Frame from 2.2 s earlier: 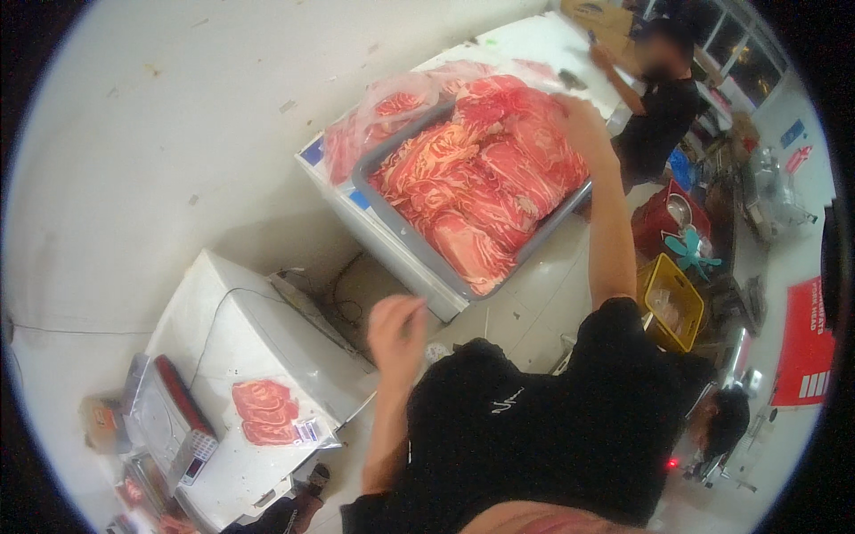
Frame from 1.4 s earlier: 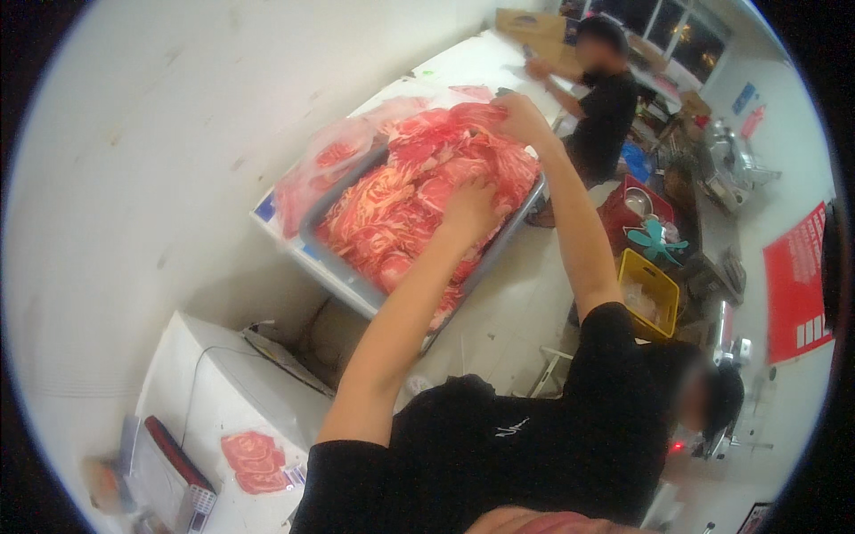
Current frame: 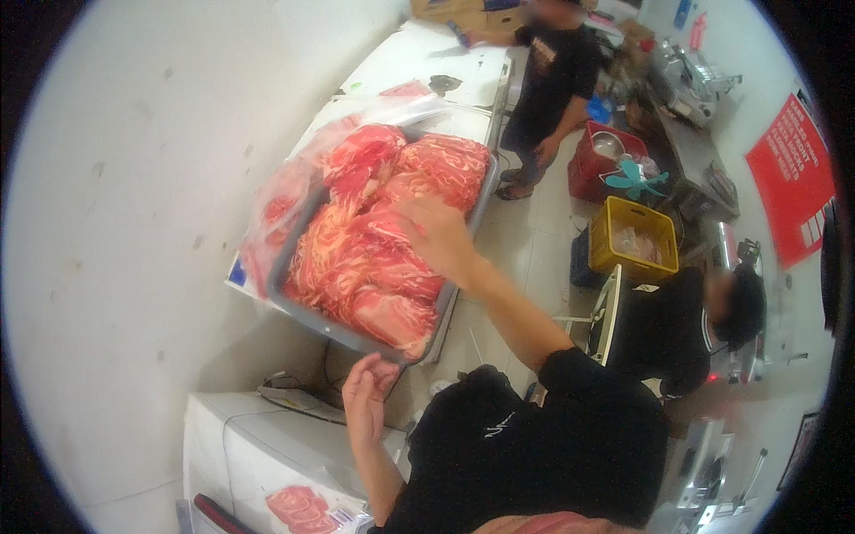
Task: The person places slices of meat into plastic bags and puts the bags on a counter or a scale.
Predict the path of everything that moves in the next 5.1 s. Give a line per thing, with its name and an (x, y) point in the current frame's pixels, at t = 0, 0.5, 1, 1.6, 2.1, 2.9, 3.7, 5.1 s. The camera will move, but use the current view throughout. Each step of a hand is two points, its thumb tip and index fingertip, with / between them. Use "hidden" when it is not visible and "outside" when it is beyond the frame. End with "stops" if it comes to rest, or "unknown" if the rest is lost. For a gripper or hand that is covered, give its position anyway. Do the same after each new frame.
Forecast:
oval portion of marbled meat slices: (401, 220) (352, 338) (353, 350) (347, 359) (341, 362) (358, 381) (354, 374) (355, 445)
left hand: (366, 372)/(374, 355) (334, 347)/(344, 327) (353, 352)/(339, 333) (345, 361)/(321, 342) (336, 367)/(313, 348) (346, 381)/(314, 359) (341, 375)/(329, 356) (320, 469)/(315, 462)
right hand: (402, 225)/(395, 209) (372, 364)/(355, 345) (377, 346)/(366, 321) (370, 352)/(366, 324) (363, 361)/(351, 329) (369, 378)/(339, 362) (401, 288)/(378, 243) (344, 419)/(326, 431)

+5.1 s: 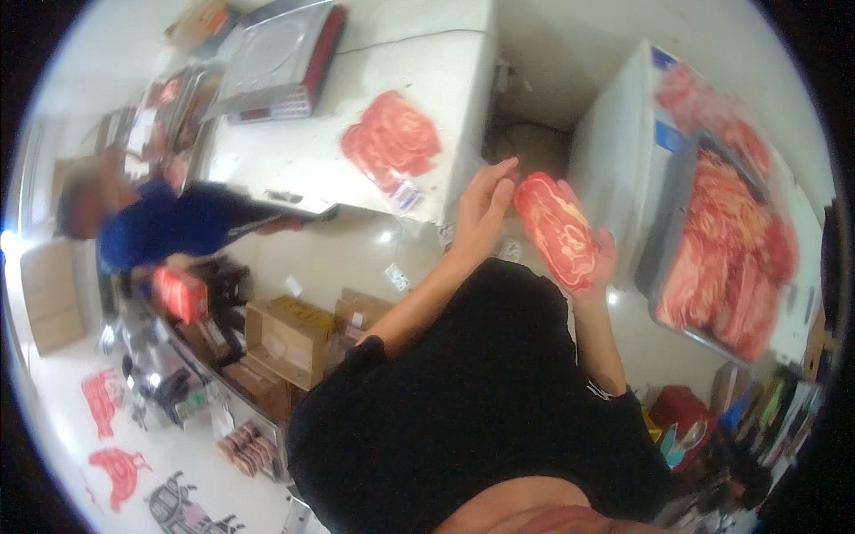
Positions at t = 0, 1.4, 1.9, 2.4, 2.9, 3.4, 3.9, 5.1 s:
clear plastic bag of sliced meat with barcode label: (394, 147) (399, 157) (408, 155) (410, 155) (414, 161) (414, 161) (399, 154) (408, 157)
oval portion of marbled meat slices: (556, 232) (424, 174) hidden hidden hidden hidden hidden hidden
oval portion of marbled meat slices: hidden hidden hidden (760, 296) (763, 304) (619, 273) (528, 256) (432, 162)
left hand: (511, 186)/(511, 173) (390, 168)/(386, 158) (391, 172)/(386, 153) (388, 154)/(383, 144) (561, 222)/(563, 208) (620, 231)/(620, 212) (464, 214)/(457, 206) (398, 162)/(396, 147)
right hand: (602, 227)/(558, 187) (444, 200)/(447, 181) (498, 220)/(500, 208) (739, 304)/(754, 301) (748, 288)/(769, 276) (674, 252)/(628, 206) (562, 247)/(530, 225) (460, 175)/(459, 155)

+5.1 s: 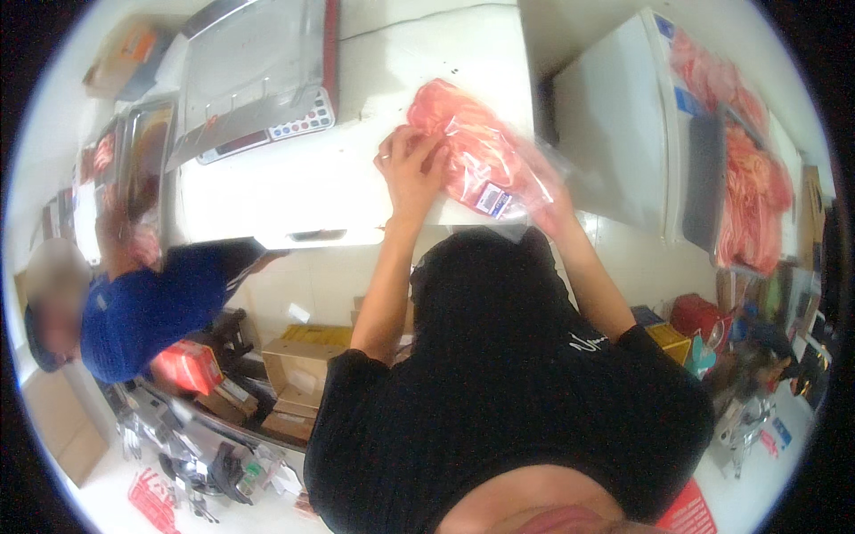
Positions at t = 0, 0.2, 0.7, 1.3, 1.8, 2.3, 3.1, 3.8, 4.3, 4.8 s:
clear plastic bag of sliced meat with barcode label: (470, 150) (466, 146) (449, 147) (444, 149) (451, 147) (448, 143) (451, 146) (458, 149) (470, 153) (463, 151)
red portion of marbled meat slices: hidden hidden hidden hidden hidden hidden (774, 181) (774, 182) (798, 216) (716, 212)
left hand: (444, 154)/(440, 138) (443, 155)/(437, 141) (422, 151)/(416, 139) (426, 164)/(418, 158) (480, 162)/(468, 159) (494, 149)/(477, 144) (517, 158)/(510, 154) (536, 162)/(528, 160) (559, 158)/(553, 155) (711, 231)/(716, 181)
right hand: (528, 162)/(513, 139) (547, 183)/(540, 155) (605, 193)/(606, 179) (749, 234)/(753, 226) (764, 224)/(765, 214) (761, 209)/(764, 201) (766, 198)/(759, 188) (768, 217)/(774, 199) (803, 244)/(810, 232) (733, 233)/(737, 209)

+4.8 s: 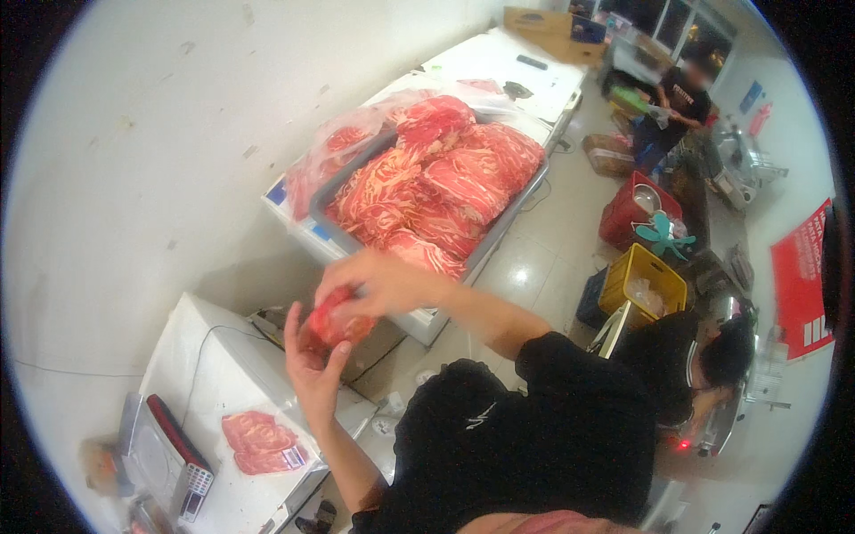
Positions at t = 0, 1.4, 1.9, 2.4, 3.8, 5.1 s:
red portion of marbled meat slices: (337, 320) (330, 408) (372, 400) (302, 429) (278, 438) hidden
left hand: (343, 340)/(312, 306) (294, 414)/(286, 409) (318, 430)/(310, 434) (305, 431)/(301, 434) (264, 433)/(252, 425) (270, 429)/(263, 415)
right hand: (343, 320)/(324, 304) (330, 378)/(305, 405) (376, 378)/(357, 389) (301, 420)/(294, 414) (289, 425)/(284, 415) (316, 405)/(315, 400)

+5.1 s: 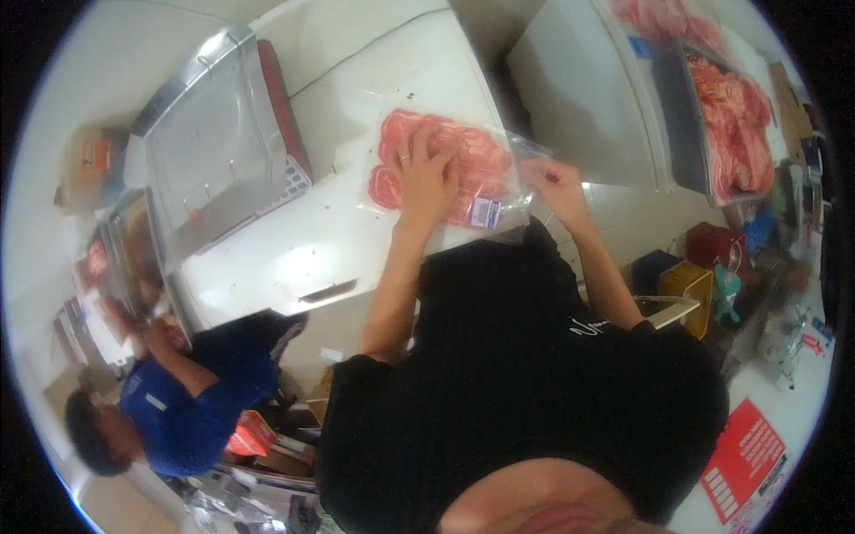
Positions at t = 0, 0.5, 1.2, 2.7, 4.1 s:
clear plastic bag of sliced meat with barcode label: (448, 171) (440, 177) (422, 182) (415, 198) (415, 198)
left hand: (451, 162)/(458, 141) (443, 235)/(444, 253) (512, 150)/(509, 172) (653, 189)/(647, 184) (638, 186)/(628, 179)
right hand: (530, 173)/(525, 166) (507, 120)/(495, 101) (432, 151)/(378, 164) (709, 81)/(709, 70) (718, 110)/(724, 87)

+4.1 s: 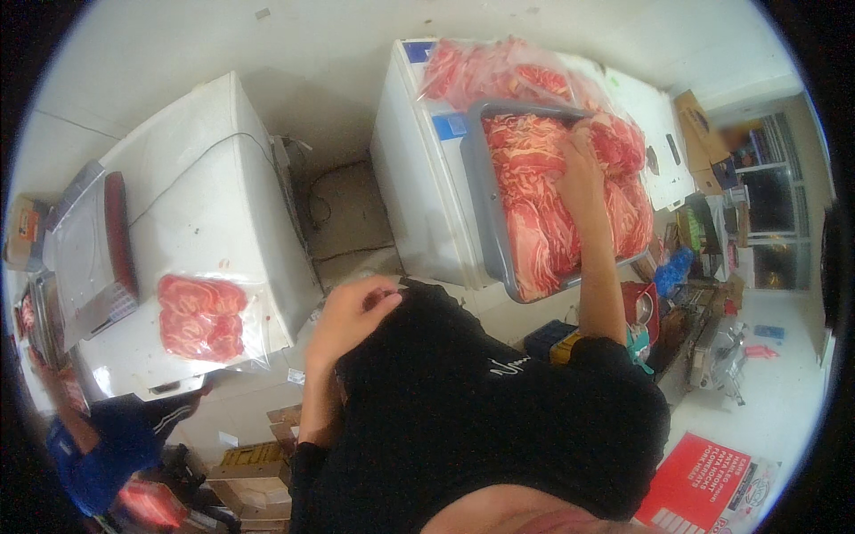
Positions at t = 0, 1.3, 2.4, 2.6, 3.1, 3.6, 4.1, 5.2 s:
loose bunch of fatty meat slices: (545, 150) (602, 145) (583, 186) (551, 175) (363, 258) (301, 320) (313, 334) (219, 318)
left hand: (398, 300)/(392, 291) (415, 300)/(411, 287) (424, 304)/(424, 297) (420, 302)/(419, 293) (288, 328)/(274, 324) (253, 334)/(250, 334) (245, 333)/(241, 333) (254, 335)/(252, 337)
right hand: (555, 172)/(561, 140) (619, 161)/(606, 150) (608, 210)/(597, 184) (588, 207)/(573, 179) (423, 239)/(380, 226) (340, 316)/(311, 287) (345, 329)/(329, 306) (234, 304)/(220, 304)

